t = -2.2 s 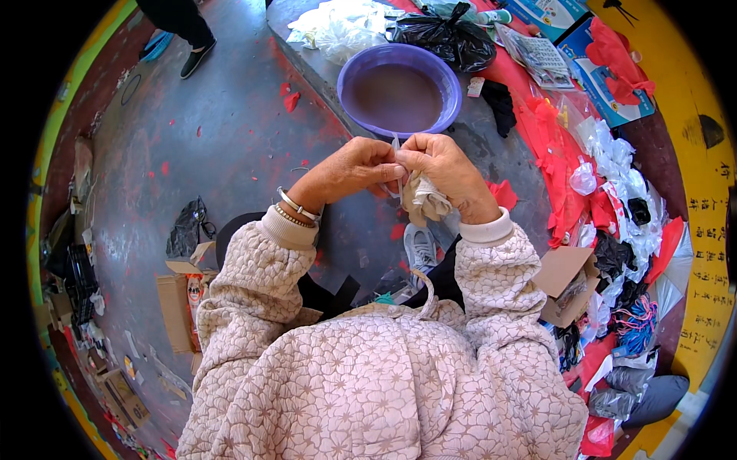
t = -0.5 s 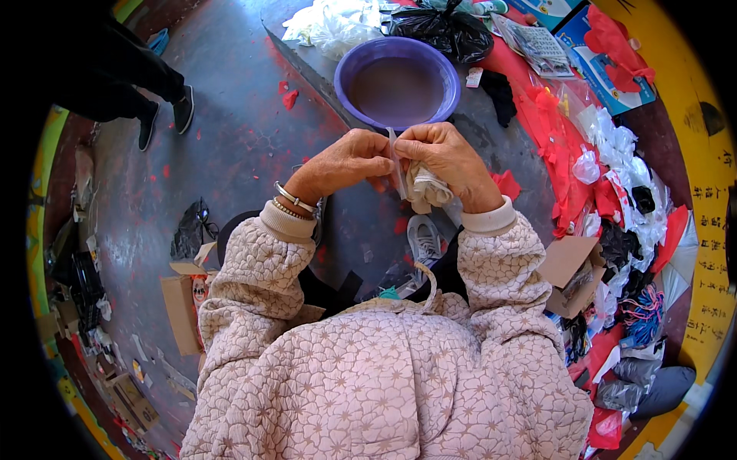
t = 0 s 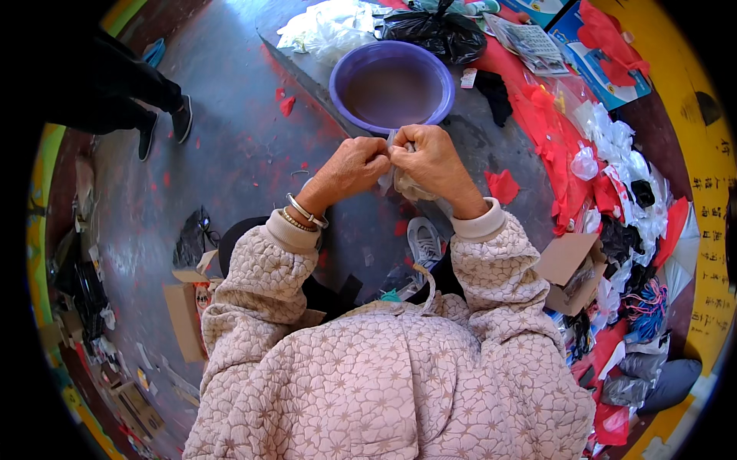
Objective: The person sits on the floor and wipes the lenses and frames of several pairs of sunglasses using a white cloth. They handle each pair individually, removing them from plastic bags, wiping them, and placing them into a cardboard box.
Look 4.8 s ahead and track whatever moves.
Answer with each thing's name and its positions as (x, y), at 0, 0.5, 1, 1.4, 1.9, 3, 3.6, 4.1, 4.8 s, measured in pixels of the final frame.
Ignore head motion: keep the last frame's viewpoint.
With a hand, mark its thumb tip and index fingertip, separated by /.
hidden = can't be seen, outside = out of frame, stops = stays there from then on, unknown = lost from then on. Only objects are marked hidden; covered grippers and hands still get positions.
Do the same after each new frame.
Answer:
dark sunglasses with gold trim: hidden (390, 150) (394, 149) (396, 147) hidden (407, 115) (407, 106) (420, 108) (411, 119)
clear plastic zip bag: (388, 167) (387, 159) (392, 158) (389, 157) (411, 134) (414, 113) (414, 105) (424, 106) (415, 115)
crumpled white cloth: (411, 186) (418, 173) (418, 181) (418, 188) (417, 195) (462, 164) (455, 162) (468, 163) (472, 170)
left hand: (385, 155)/(383, 164) (369, 141)/(367, 156) (377, 139)/(373, 154) (381, 132)/(381, 148) (404, 140)/(394, 143) (356, 97)/(361, 98) (350, 89)/(370, 87) (352, 83)/(381, 76) (343, 83)/(374, 89)
right hand: (397, 148)/(399, 151) (415, 139)/(421, 142) (421, 136)/(420, 125) (417, 142)/(410, 138) (404, 155)/(403, 150) (460, 125)/(454, 112) (463, 120)/(456, 109) (477, 117)/(467, 112) (470, 129)/(461, 116)

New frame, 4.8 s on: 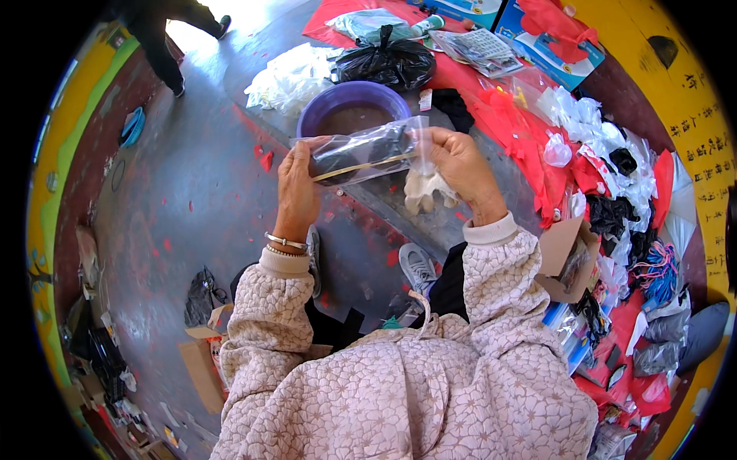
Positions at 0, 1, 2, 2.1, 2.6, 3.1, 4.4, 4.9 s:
dark sunglasses with gold trim: (363, 158) (354, 158) (494, 123) (497, 123) (516, 121) (505, 127) (352, 142) (329, 160)
clear plastic zip bag: (366, 153) (350, 158) (379, 153) (384, 157) (422, 194) (423, 195) (393, 213) (393, 213)
crumpled white cloth: (428, 190) (417, 197) (504, 168) (506, 168) (528, 169) (506, 168) (389, 206) (374, 213)
left hand: (299, 139)/(327, 138) (290, 144)/(316, 139) (319, 153)/(339, 151) (325, 154)/(345, 153) (381, 180)/(395, 184) (402, 225)/(406, 222) (333, 136)/(347, 136) (313, 154)/(324, 147)
right hand: (417, 153)/(408, 143) (405, 153)/(395, 154) (527, 135)/(520, 137) (531, 136)/(524, 139) (547, 139)/(542, 140) (535, 137)/(529, 140) (378, 162)/(374, 163) (359, 168)/(353, 177)

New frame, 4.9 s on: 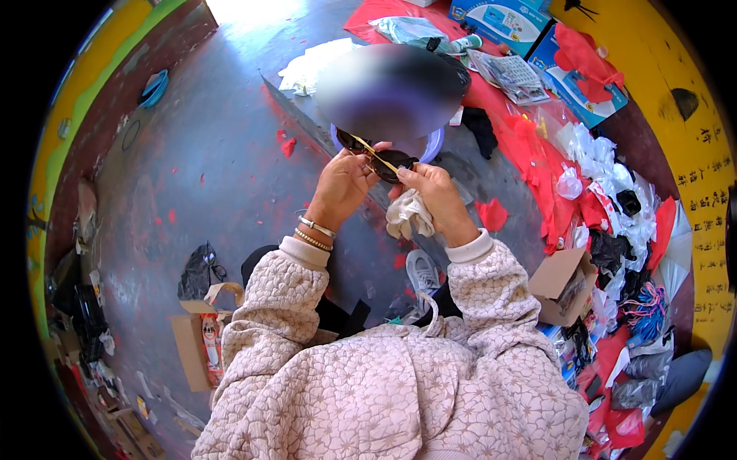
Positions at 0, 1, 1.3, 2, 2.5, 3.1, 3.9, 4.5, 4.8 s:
dark sunglasses with gold trim: (374, 156) (385, 198) (393, 214) (383, 201) (385, 200) (385, 209) (366, 194) (369, 211) (349, 203)
crumpled white cloth: (409, 214) (436, 167) (455, 166) (426, 204) (429, 203) (434, 221) (447, 229) (438, 211) (431, 221)
left hand: (358, 148)/(370, 143) (385, 190)/(392, 186) (394, 202)/(402, 204) (385, 185)/(389, 190) (391, 189)/(399, 191) (394, 201)/(393, 206) (372, 179)/(382, 178) (377, 188)/(390, 192) (267, 168)/(347, 149)
right hand: (402, 169)/(394, 176) (443, 147)/(447, 147) (465, 126)/(463, 137) (408, 176)/(411, 176) (419, 174)/(422, 174) (422, 184)/(424, 187) (443, 181)/(439, 189) (417, 190)/(413, 180) (426, 185)/(428, 168)

